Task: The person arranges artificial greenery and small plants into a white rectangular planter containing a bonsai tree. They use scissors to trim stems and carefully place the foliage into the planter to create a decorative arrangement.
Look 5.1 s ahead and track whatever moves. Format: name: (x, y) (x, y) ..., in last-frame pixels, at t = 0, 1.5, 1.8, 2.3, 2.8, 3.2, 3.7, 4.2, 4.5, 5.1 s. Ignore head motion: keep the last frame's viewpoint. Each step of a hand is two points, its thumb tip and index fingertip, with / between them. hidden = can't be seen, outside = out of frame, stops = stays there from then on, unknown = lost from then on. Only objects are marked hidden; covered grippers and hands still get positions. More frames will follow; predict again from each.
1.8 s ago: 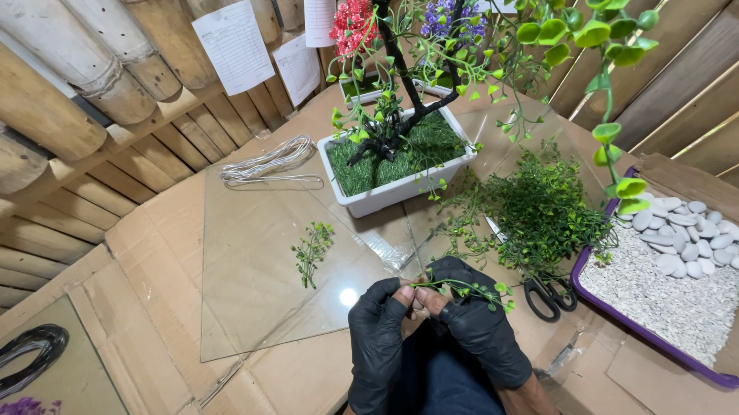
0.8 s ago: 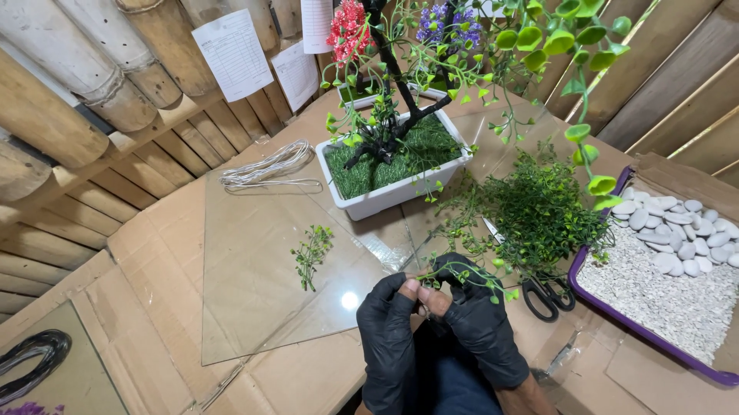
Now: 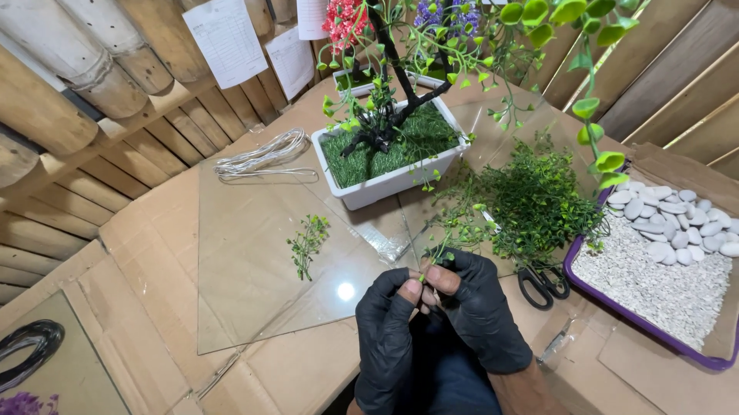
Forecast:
black-handled scissors: (527, 266) (528, 265) (526, 268) (502, 275) (495, 271) (503, 251) (472, 311) (532, 216) (545, 213) (558, 218)
round-leaf artificial sprig: (445, 248) (432, 305) (417, 302) (400, 303) (398, 295) (394, 294) (389, 280) hidden hidden hidden
small tangled clump of greenery: hidden hidden hidden hidden (504, 242) (479, 247) (479, 276) (479, 262) (479, 237) (485, 235)
left hand: (414, 283)/(428, 279) (417, 302)/(426, 306) (410, 304)/(414, 295) (395, 299)/(403, 297) (389, 293)/(400, 288) (385, 292)/(395, 287) (378, 280)/(392, 274) (486, 313)/(491, 313) (487, 261)/(483, 261) (463, 244)/(468, 226)
right hand: (426, 270)/(421, 273) (554, 296)/(563, 283) (546, 296)/(550, 277) (528, 311)/(530, 291) (529, 298)/(492, 287) (548, 284)/(492, 263) (474, 360)/(470, 320) (520, 235)/(517, 221) (558, 229)/(518, 214) (556, 233)/(525, 225)

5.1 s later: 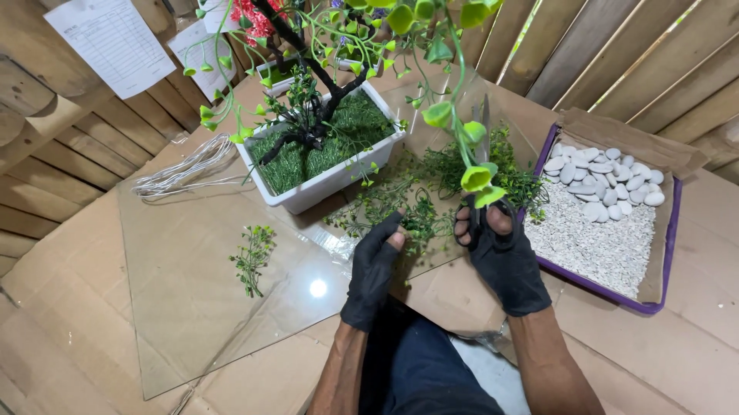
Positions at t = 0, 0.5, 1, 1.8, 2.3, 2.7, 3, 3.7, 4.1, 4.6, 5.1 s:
black-handled scissors: (485, 194) (479, 198) (476, 207) (525, 228) (454, 272) (421, 310) (414, 312) stops
small tangled clump of greenery: (420, 220) (415, 216) (410, 219) (411, 216) (405, 223) stops
left hand: (402, 232)/(405, 212) (423, 240)/(425, 239) (413, 244)/(414, 245) (393, 225)/(391, 221) (351, 250)/(353, 241) (345, 270)/(350, 262) (344, 273)/(348, 266) (339, 272)/(338, 263) (336, 271)/(342, 264) (338, 275)/(347, 270) (342, 273)/(353, 274)
right hand: (490, 207)/(462, 202) (497, 219)/(459, 214) (489, 250)/(454, 216) (493, 262)/(503, 211) (439, 317)/(444, 268) (418, 339)/(423, 295) (413, 339)/(420, 298) (409, 331)/(419, 295) (409, 333)/(419, 291) (413, 333)/(423, 288) (416, 335)/(426, 293)

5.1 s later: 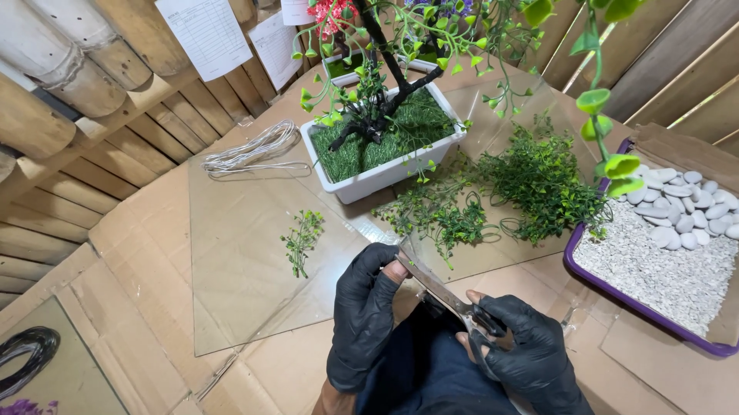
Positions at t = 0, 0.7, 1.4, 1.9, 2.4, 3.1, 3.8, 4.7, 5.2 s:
left hand: (400, 262)/(409, 265) (397, 263)/(407, 265) (390, 262)/(402, 251) (392, 263)/(399, 259) (401, 269)/(399, 263) (398, 268)/(396, 261) stops

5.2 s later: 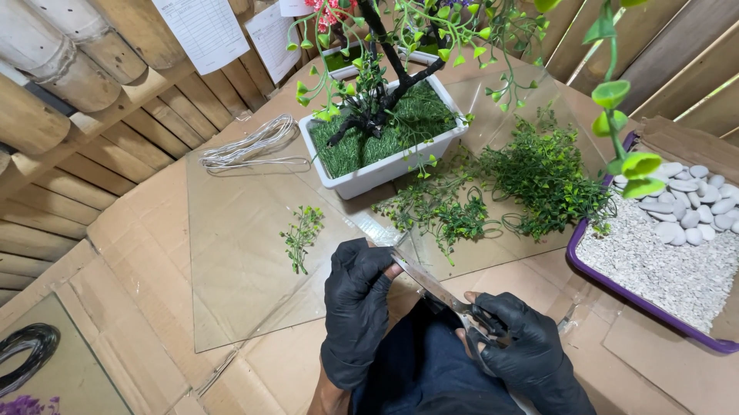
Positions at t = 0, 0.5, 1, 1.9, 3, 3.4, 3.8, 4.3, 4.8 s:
black-handled scissors: (458, 309) (459, 314) (459, 313) (523, 263) (528, 254) stops
round-leaf artificial sprig: hidden hidden hidden (379, 287) (481, 280) (472, 274) (480, 298) (464, 287) (471, 275)
left hand: (393, 267)/(392, 256) (394, 268)/(395, 255) (394, 267)/(394, 258) (353, 253)/(357, 243) (422, 297)/(426, 290) (412, 293)/(419, 286) (404, 290)/(414, 289) (396, 286)/(411, 296) (405, 266)/(418, 272)
right hand: (461, 331)/(475, 294) (459, 337)/(468, 300) (458, 335)/(472, 299) (516, 282)/(538, 290) (445, 303)/(439, 297) (430, 296)/(433, 284) (421, 303)/(423, 277) (415, 293)/(412, 264) (422, 276)/(419, 262)

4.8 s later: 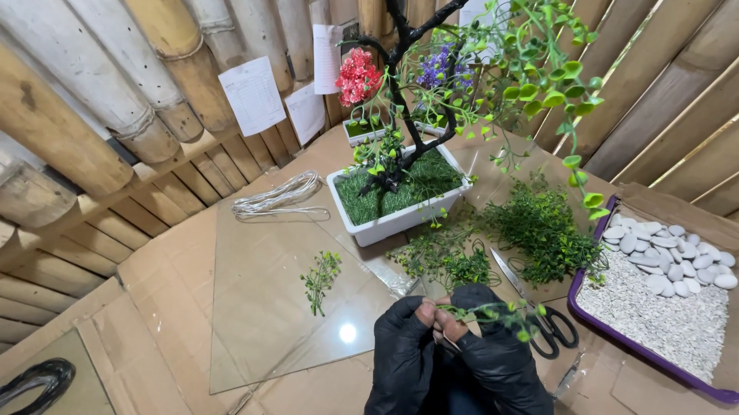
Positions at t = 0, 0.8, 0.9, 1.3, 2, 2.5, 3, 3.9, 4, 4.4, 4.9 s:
round-leaf artificial sprig: (487, 314) (420, 180) (404, 176) hidden hidden hidden hidden hidden hidden hidden hidden
left hand: (430, 304)/(441, 310) (377, 212)/(365, 198) (376, 199)/(364, 186) (376, 179)/(369, 169) (382, 173)/(379, 167) (379, 175)/(377, 169) (379, 178)/(378, 168) (394, 181)/(384, 162) (392, 180)/(384, 164) (382, 186)/(366, 172) (387, 183)/(380, 170)
right hand: (443, 314)/(439, 303) (420, 180)/(424, 178) (404, 173)/(412, 173) (393, 167)/(400, 164) (389, 168)/(392, 163) (370, 167)/(384, 164) (378, 176)/(395, 168) (390, 179)/(398, 171) (397, 178)/(404, 165) (472, 246)/(476, 238) (505, 293)/(509, 286)

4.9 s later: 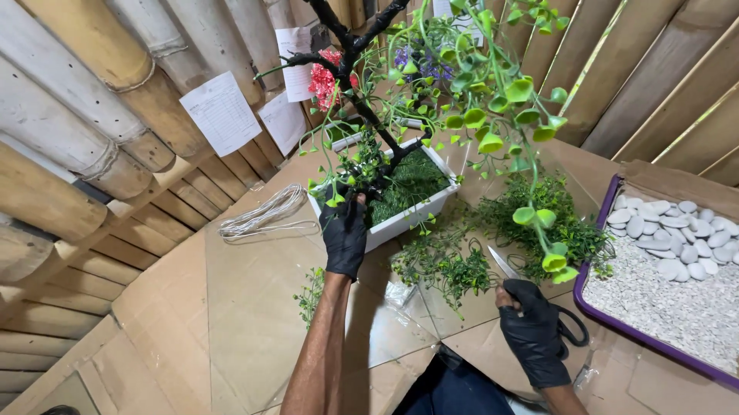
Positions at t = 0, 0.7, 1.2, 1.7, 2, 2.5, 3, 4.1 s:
left hand: (360, 194)/(354, 179) (362, 198)/(355, 188) (363, 198)/(358, 190) (361, 198)/(357, 189) (360, 198)/(357, 189) (362, 199)/(354, 186) (363, 200)/(364, 199) (386, 235)/(381, 236)
right hand: (502, 292)/(505, 285) (483, 298)/(482, 283) (484, 299)/(481, 287) (481, 300)/(479, 286) (481, 300)/(479, 286) (482, 301)/(479, 289) stops

